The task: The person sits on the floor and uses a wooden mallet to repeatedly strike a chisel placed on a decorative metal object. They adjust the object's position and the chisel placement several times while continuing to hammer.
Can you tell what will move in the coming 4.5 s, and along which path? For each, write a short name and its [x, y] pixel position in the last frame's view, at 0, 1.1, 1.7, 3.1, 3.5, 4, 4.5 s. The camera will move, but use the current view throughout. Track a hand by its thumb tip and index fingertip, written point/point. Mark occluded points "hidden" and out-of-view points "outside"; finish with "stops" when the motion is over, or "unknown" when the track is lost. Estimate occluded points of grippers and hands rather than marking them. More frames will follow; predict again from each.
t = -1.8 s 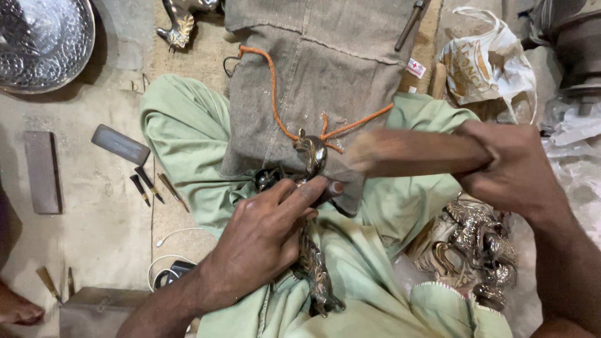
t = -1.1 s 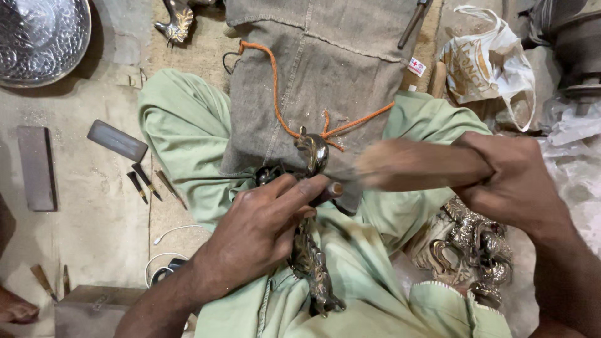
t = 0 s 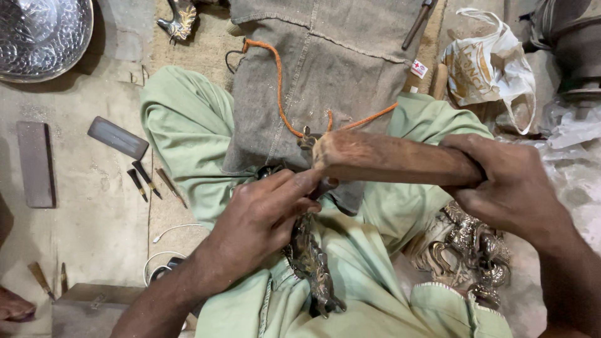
wooden mallet: [404, 160] [437, 153] [407, 161] [337, 165] [475, 70] [449, 75] [417, 100]
left hand: [311, 209]/[324, 175] [306, 209]/[322, 176] [289, 206]/[323, 170] [300, 205]/[318, 171] [304, 202]/[322, 166] stops
right hand: [442, 186]/[440, 144] [454, 169]/[462, 153] [460, 172]/[457, 147] [413, 156]/[408, 136] [413, 158]/[407, 134] [414, 156]/[418, 138] [435, 154]/[440, 140]

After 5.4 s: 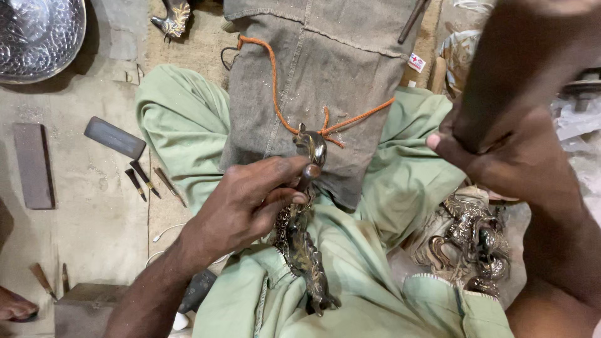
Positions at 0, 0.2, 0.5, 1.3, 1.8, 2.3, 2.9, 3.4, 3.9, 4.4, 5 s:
wooden mallet: [516, 66] [428, 124] [390, 172] [380, 129] [414, 124] [448, 80] [452, 83] [394, 138] [408, 125] [417, 117] [506, 64]
dark metal chisel: [307, 178] [307, 181] [287, 176] [314, 166] [314, 166] [314, 165] [315, 164] [313, 166] [315, 159] stops
left hand: [294, 196]/[311, 164] [289, 199]/[310, 163] [280, 192]/[301, 165] [312, 189]/[322, 153] [308, 190]/[313, 161] [304, 186]/[318, 150] [306, 188]/[325, 151] [304, 187]/[321, 154] stops
right hand: [457, 149]/[461, 123] [466, 155]/[461, 131] [455, 170]/[450, 146] [417, 146]/[427, 130] [441, 148]/[448, 129] [449, 154]/[457, 133] [447, 161]/[447, 134] [440, 152]/[447, 133] [445, 148]/[454, 127] [441, 146]/[452, 130] [448, 146]/[455, 124]

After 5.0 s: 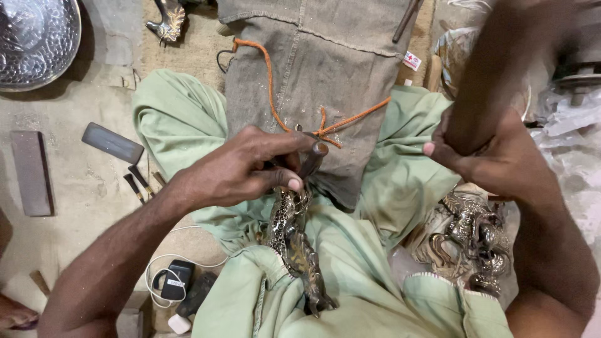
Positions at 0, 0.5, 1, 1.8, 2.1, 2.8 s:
wooden mallet: [498, 70] [437, 71] [449, 53] [396, 101] [379, 115] [387, 101]
dark metal chisel: [314, 161] [305, 143] [314, 143] [314, 150] stops
left hand: [302, 187]/[318, 155] [302, 168]/[319, 125] [307, 170]/[326, 131] [307, 175]/[314, 134] [313, 175]/[320, 131] [308, 176]/[314, 135]
right hand: [442, 150]/[449, 128] [432, 139]/[456, 115] [414, 134]/[427, 102] [409, 153]/[427, 118] [403, 156]/[417, 123] [428, 144]/[428, 107]

